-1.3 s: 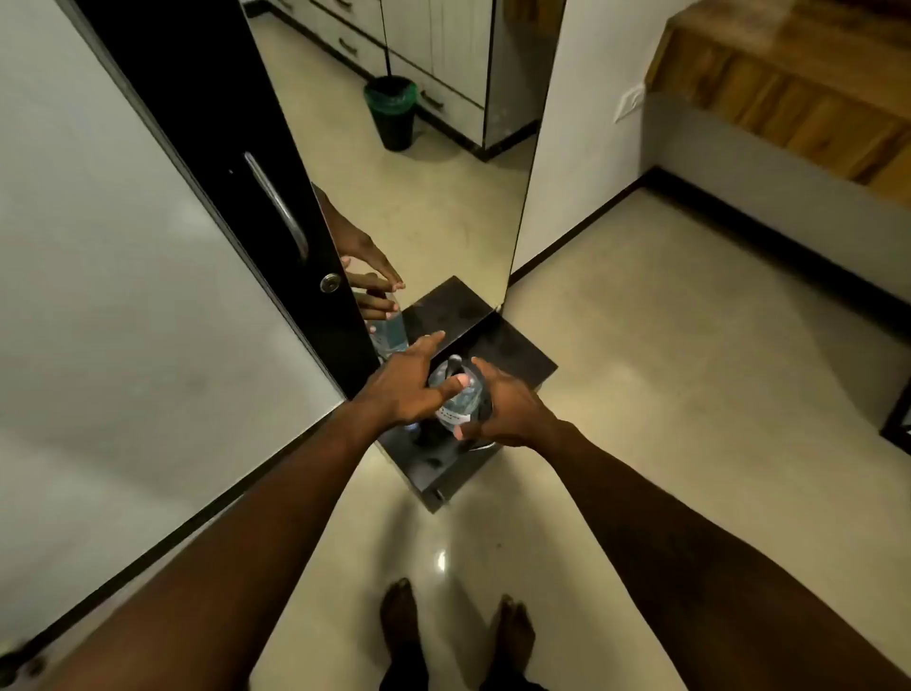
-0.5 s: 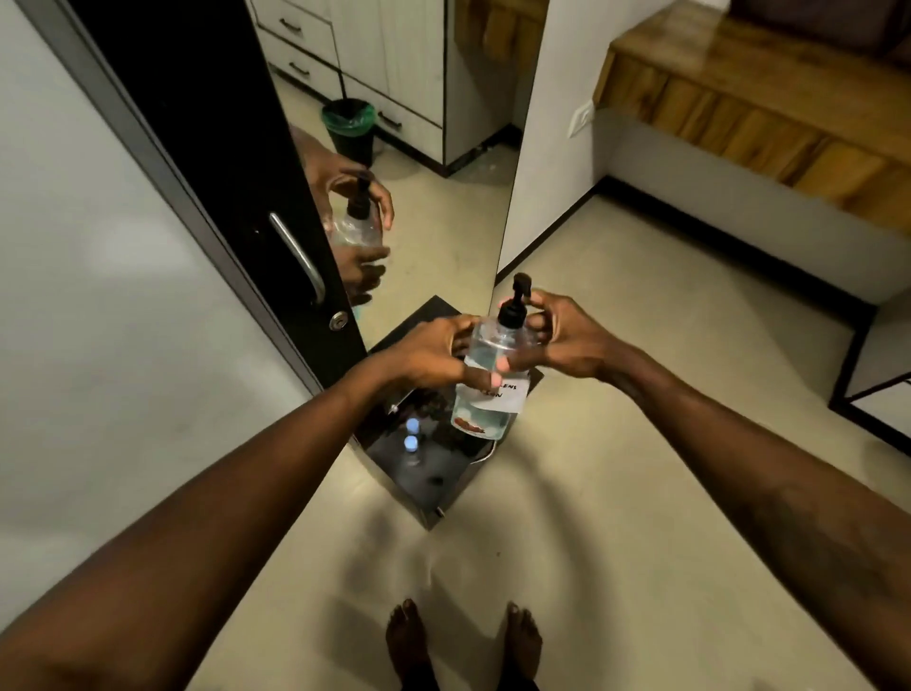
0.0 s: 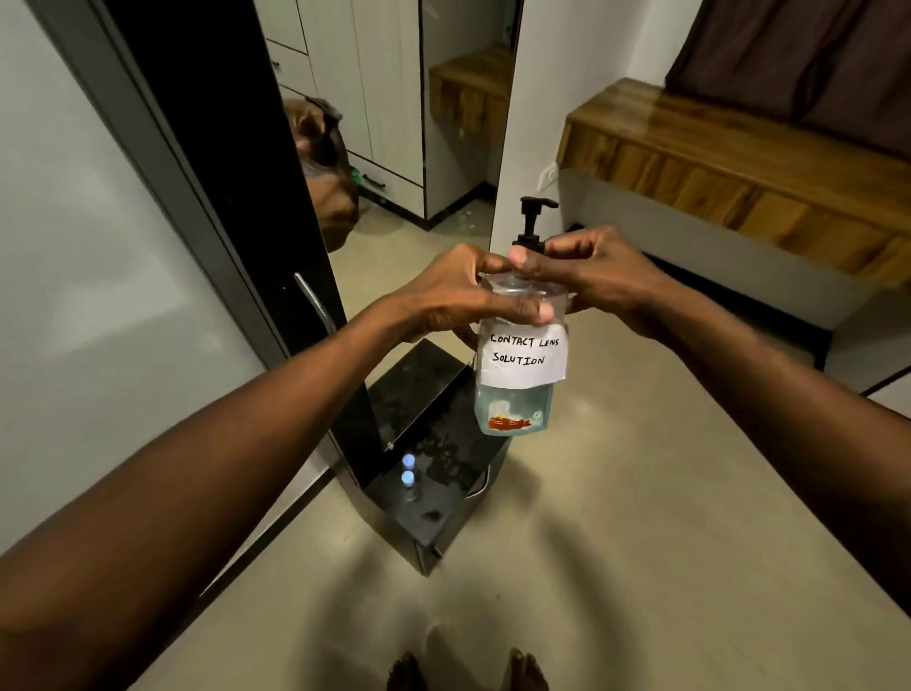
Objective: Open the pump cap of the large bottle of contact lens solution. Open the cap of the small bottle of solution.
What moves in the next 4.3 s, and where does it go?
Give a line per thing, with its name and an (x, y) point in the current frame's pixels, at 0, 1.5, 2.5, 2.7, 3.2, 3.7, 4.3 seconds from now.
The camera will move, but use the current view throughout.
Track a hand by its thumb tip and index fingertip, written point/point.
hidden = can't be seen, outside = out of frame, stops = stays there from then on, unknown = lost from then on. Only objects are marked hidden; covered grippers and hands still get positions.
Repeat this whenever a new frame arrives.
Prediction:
large clear labeled solution bottle: (520, 356) (488, 375) (453, 415) (452, 418) (448, 422) stops
black pump cap with white tube: (532, 228) (515, 282) (506, 456) (473, 458) (467, 455) (457, 459) (455, 447)
left hand: (535, 314)/(531, 294) (495, 362)/(494, 338) (460, 429)/(453, 392) (454, 431)/(449, 396) (445, 438)/(431, 387) (424, 500)/(402, 484) (421, 490)/(409, 475)
right hand: (516, 261)/(522, 283) (492, 318)/(489, 247) (495, 452)/(508, 456) (463, 455)/(475, 459) (456, 456)/(471, 461) (465, 468)/(468, 462) (413, 479)/(417, 478)

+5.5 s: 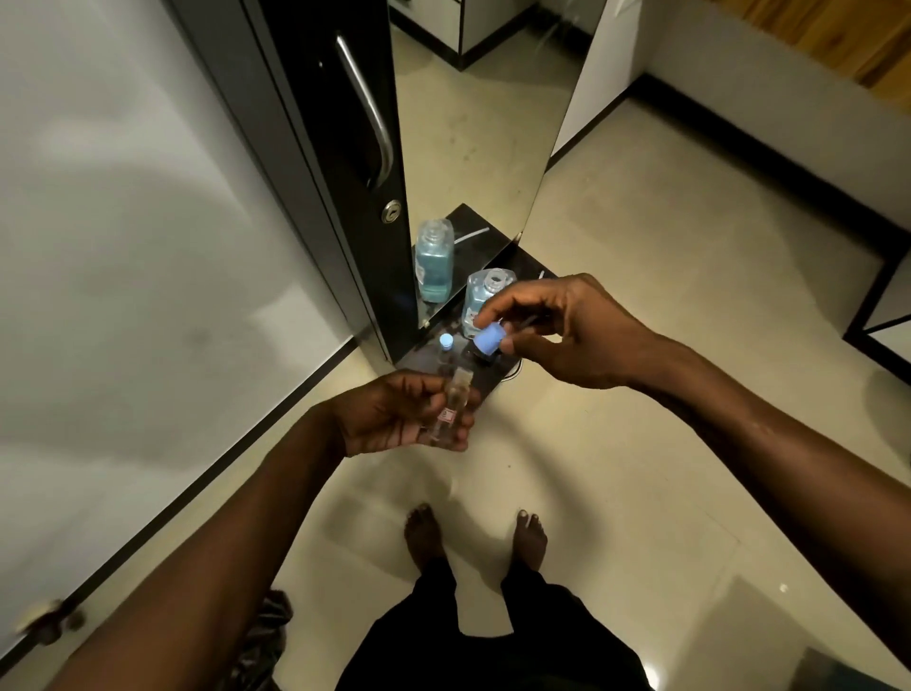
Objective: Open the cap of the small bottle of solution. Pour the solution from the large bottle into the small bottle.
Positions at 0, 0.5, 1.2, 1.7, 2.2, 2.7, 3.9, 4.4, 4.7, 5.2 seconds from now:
large clear labeled solution bottle: (487, 299) (487, 299) (487, 299) (487, 299) (487, 299) (487, 299) (487, 299) (494, 299) (493, 299) (549, 236)
small clear bottle: (451, 406) (426, 363) (430, 361) stops
small clear bottle: (447, 356) (447, 356) (428, 357) (494, 362) (497, 387) (465, 439) (440, 376) stops
small blue cap: (490, 338) (463, 378) stops
small blue cap: (446, 341) (446, 341) (482, 338) (519, 335) (508, 369) (484, 411) (477, 379) stops
left hand: (447, 414)/(477, 406) (433, 367)/(425, 363) (425, 372)/(414, 354) (501, 366)/(491, 348) (498, 404)/(498, 378) (462, 443)/(478, 429) (439, 389)/(428, 379) (504, 322)/(471, 262) (493, 314)/(482, 270) (543, 252)/(557, 167)
right hand: (508, 343)/(485, 327) (466, 379)/(472, 388) (438, 359)/(433, 337) (505, 337)/(514, 341) (494, 384)/(495, 372) (508, 409)/(473, 409) (485, 395)/(485, 377) (500, 331)/(528, 266) (487, 321)/(497, 274) (544, 263)/(569, 184)

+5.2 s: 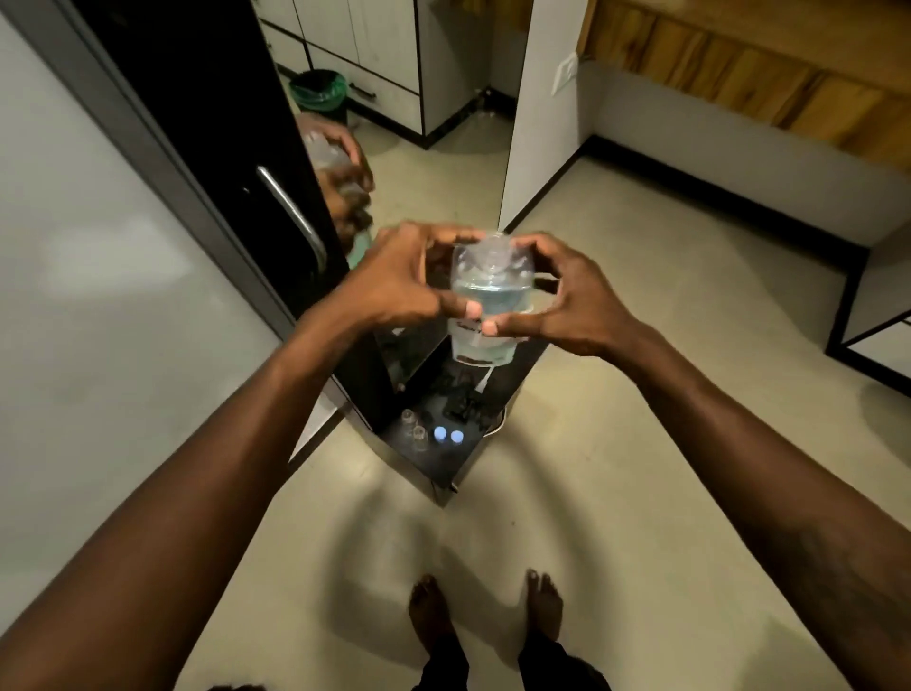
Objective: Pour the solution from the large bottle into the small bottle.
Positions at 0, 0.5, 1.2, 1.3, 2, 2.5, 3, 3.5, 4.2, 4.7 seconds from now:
large clear labeled solution bottle: (491, 299) (561, 380) (572, 412) (573, 413) (612, 414) (796, 262) (887, 181) (854, 177) (837, 190) (839, 190)
small clear bottle: (420, 437) (420, 437) (420, 437) (423, 437) (429, 432) (628, 240) (684, 221) (670, 224) (646, 244) (644, 243)
left hand: (481, 316)/(486, 240) (438, 397)/(419, 359) (433, 440)/(422, 443) (429, 442)/(422, 448) (452, 429)/(432, 423) (683, 261)/(655, 198) (748, 238)/(705, 163) (733, 237)/(682, 162) (705, 251)/(664, 180) (701, 249)/(657, 181)
right hand: (484, 325)/(501, 252) (529, 389)/(562, 323) (540, 419)/(571, 356) (546, 420)/(573, 359) (573, 418)/(614, 349) (748, 315)/(812, 177) (838, 253)/outside (825, 242)/(880, 57) (833, 250)/(862, 61) (825, 251)/(851, 67)

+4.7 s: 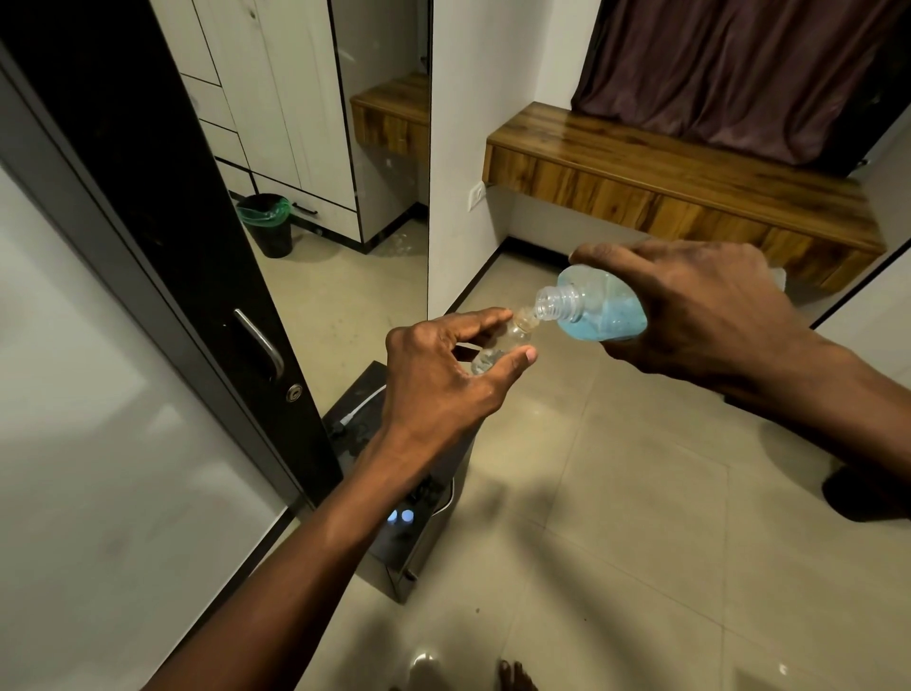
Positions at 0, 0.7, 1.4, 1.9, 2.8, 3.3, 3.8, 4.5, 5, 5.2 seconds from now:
large clear labeled solution bottle: (608, 303) (604, 308) (594, 309) (514, 390) (490, 486) (490, 487) (493, 487) (494, 462) (530, 376) (537, 357)
small clear bottle: (358, 504) (358, 504) (358, 504) (358, 504) (358, 504) (358, 504) (358, 504) (344, 490) (435, 385) (461, 370)
small clear bottle: (504, 342) (499, 349) (498, 354) (421, 417) (365, 521) (371, 515) stops
left hand: (530, 346)/(501, 306) (527, 354)/(500, 315) (521, 362)/(495, 323) (433, 425)/(417, 391) (370, 521)/(365, 520) (371, 525)/(366, 513) (365, 522)/(346, 492) (357, 493)/(343, 477) (448, 398)/(435, 362) (474, 382)/(461, 344)
right hand: (611, 339)/(589, 243) (611, 350)/(585, 254) (577, 356)/(571, 258) (475, 404)/(513, 337) (469, 511)/(486, 453) (470, 515)/(486, 458) (472, 514)/(490, 457) (469, 488)/(491, 429) (506, 419)/(518, 343) (523, 401)/(523, 321)

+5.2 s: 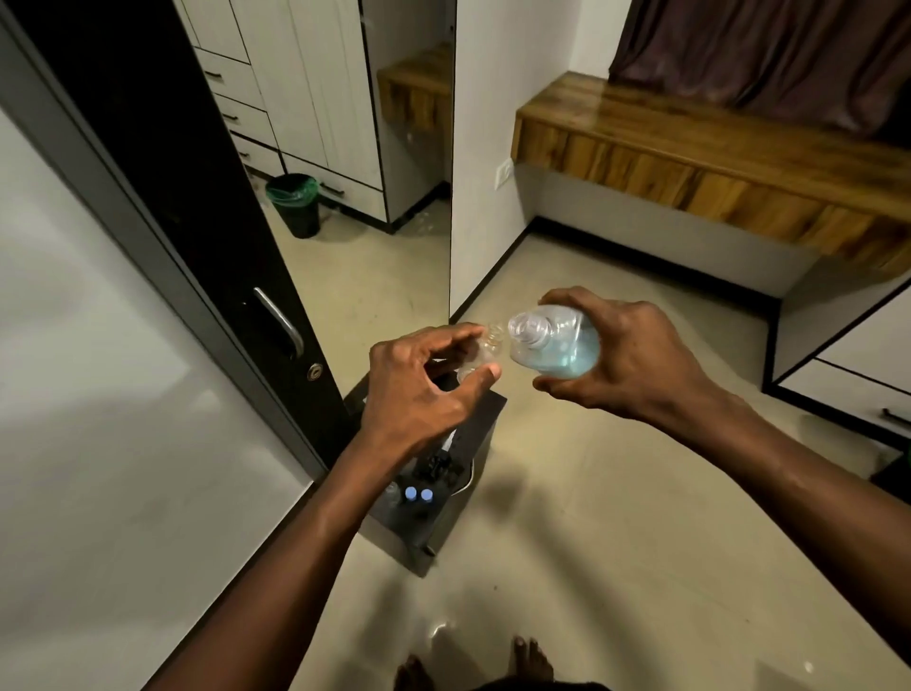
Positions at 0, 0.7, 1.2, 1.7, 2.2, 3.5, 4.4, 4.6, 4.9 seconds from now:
large clear labeled solution bottle: (559, 341) (555, 318) (551, 316) (553, 321) (551, 322) (551, 329) (548, 330) (546, 332) (536, 338)
small clear bottle: (480, 352) (472, 353) (461, 357) (464, 362) (462, 366) (460, 379) (457, 382) stops
left hand: (493, 365)/(480, 326) (488, 360)/(470, 318) (478, 362)/(461, 319) (481, 367)/(464, 325) (478, 371)/(461, 329) (477, 381)/(459, 338) (475, 384)/(459, 343) (475, 386)/(458, 345) (470, 390)/(452, 347)
right hand: (543, 386)/(545, 303) (556, 351)/(533, 274) (557, 345)/(525, 271) (555, 345)/(523, 274) (554, 348)/(518, 274) (555, 358)/(514, 286) (553, 359)/(512, 289) (549, 360)/(510, 290) (534, 384)/(506, 304)

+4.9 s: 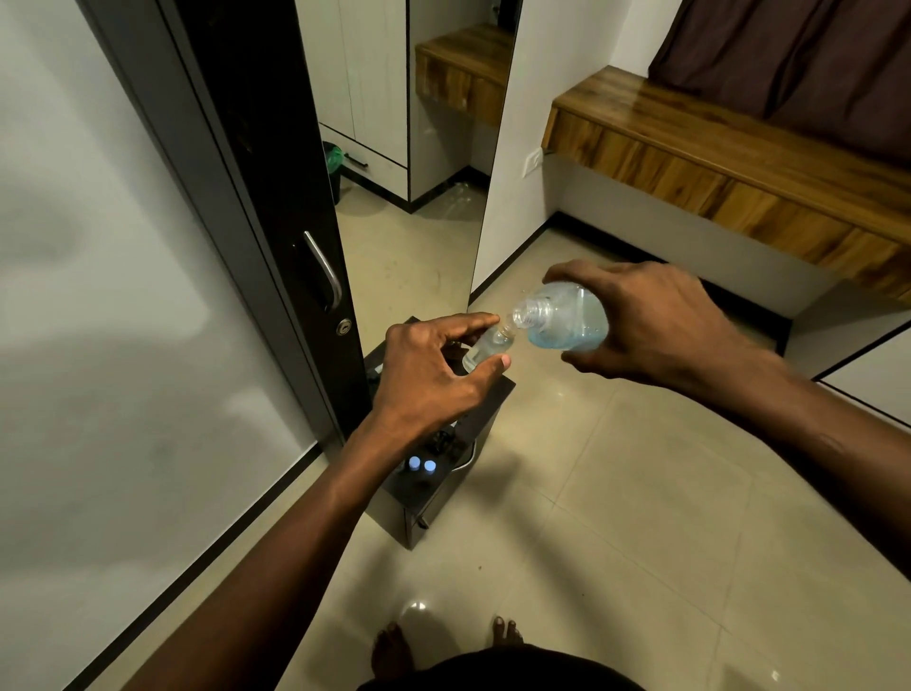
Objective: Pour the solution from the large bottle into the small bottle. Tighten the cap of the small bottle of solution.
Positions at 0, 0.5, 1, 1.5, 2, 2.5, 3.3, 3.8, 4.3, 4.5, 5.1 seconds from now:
large clear labeled solution bottle: (569, 315) (520, 361) (473, 388) (467, 394) (472, 384) (431, 383) (420, 388) stops
small clear bottle: (488, 346) (419, 394) (375, 451) (382, 453) (383, 454) (384, 454) (384, 454) (384, 454) (381, 453) (375, 451) (387, 433)
small blue cap: (430, 466) (430, 466) (430, 466) (430, 466) (430, 466) (430, 466) (430, 466) (430, 466) (430, 466) (432, 457) (407, 423)
left hand: (503, 356)/(489, 312) (422, 411)/(414, 381) (377, 459)/(375, 447) (379, 460)/(375, 446) (423, 396)/(411, 363) (436, 388)/(416, 376) (403, 401)/(396, 394) (375, 480)/(364, 443) (387, 465)/(380, 445) (382, 461)/(377, 443) (416, 443)/(407, 429)
right hand: (566, 357)/(548, 275) (488, 377)/(521, 313) (466, 406)/(497, 368) (463, 421)/(488, 380) (467, 419)/(477, 365) (435, 405)/(420, 370) (429, 406)/(417, 362) (437, 481)/(434, 460) (429, 473)/(425, 464) (433, 458)/(434, 459) (418, 421)/(394, 421)

